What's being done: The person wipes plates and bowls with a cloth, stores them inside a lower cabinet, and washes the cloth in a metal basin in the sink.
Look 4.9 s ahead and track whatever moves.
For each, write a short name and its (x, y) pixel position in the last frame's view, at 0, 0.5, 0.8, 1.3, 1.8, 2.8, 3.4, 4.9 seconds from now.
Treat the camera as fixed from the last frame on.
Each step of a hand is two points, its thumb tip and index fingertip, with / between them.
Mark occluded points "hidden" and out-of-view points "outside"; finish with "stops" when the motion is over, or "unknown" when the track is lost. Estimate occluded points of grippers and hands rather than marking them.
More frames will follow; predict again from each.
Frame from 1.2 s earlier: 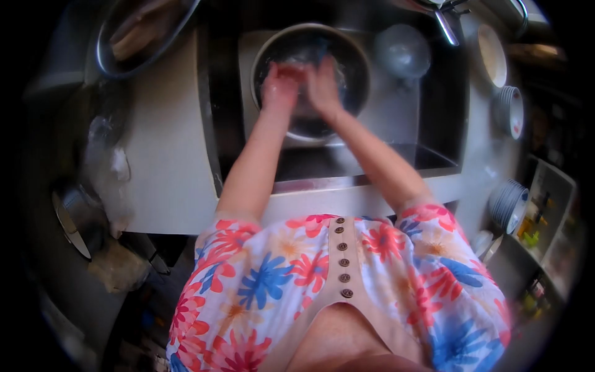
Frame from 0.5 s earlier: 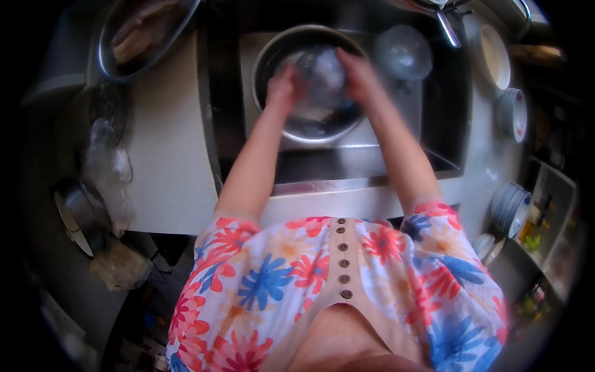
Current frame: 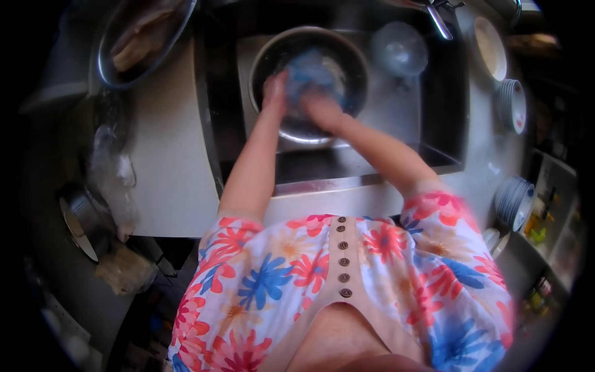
clear glass bowl: (311, 87) (309, 87) (312, 90) (340, 77) (502, 158) (489, 161) stops
clear glass bowl: (400, 49) (400, 49) (400, 49) (400, 49) (400, 51) (349, 49) (308, 85) (310, 87)
blue cloth: (311, 74) (306, 74) (318, 83) (329, 90) (329, 90) (329, 90) (329, 90) hidden
left hand: (287, 70)/(287, 72) (283, 74)/(281, 58) (286, 75)/(304, 54) (316, 91)/(321, 74) (396, 44)/(377, 46) (334, 59)/(333, 46) (280, 84)/(272, 66) (285, 65)/(294, 69)
right hand: (307, 107)/(301, 101) (328, 100)/(317, 90) (311, 67)/(314, 66) (381, 71)/(382, 61) (505, 177)/(498, 177) (437, 144)/(433, 143) (318, 89)/(311, 89) (327, 56)/(318, 63)

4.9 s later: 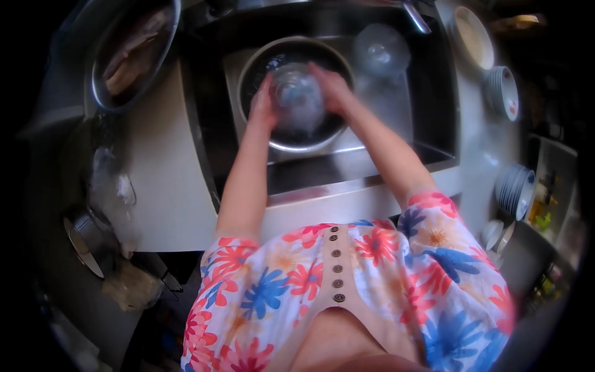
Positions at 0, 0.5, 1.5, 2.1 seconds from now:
clear glass bowl: (297, 96) (285, 97) (289, 97) (294, 91)
blue cloth: hidden hidden (284, 77) (303, 90)
left hand: (271, 77)/(281, 79) (267, 84)/(270, 91) (278, 88)/(279, 93) (281, 75)/(272, 76)
right hand: (310, 64)/(303, 72) (286, 71)/(294, 75) (297, 74)/(300, 83) (277, 101)/(279, 102)

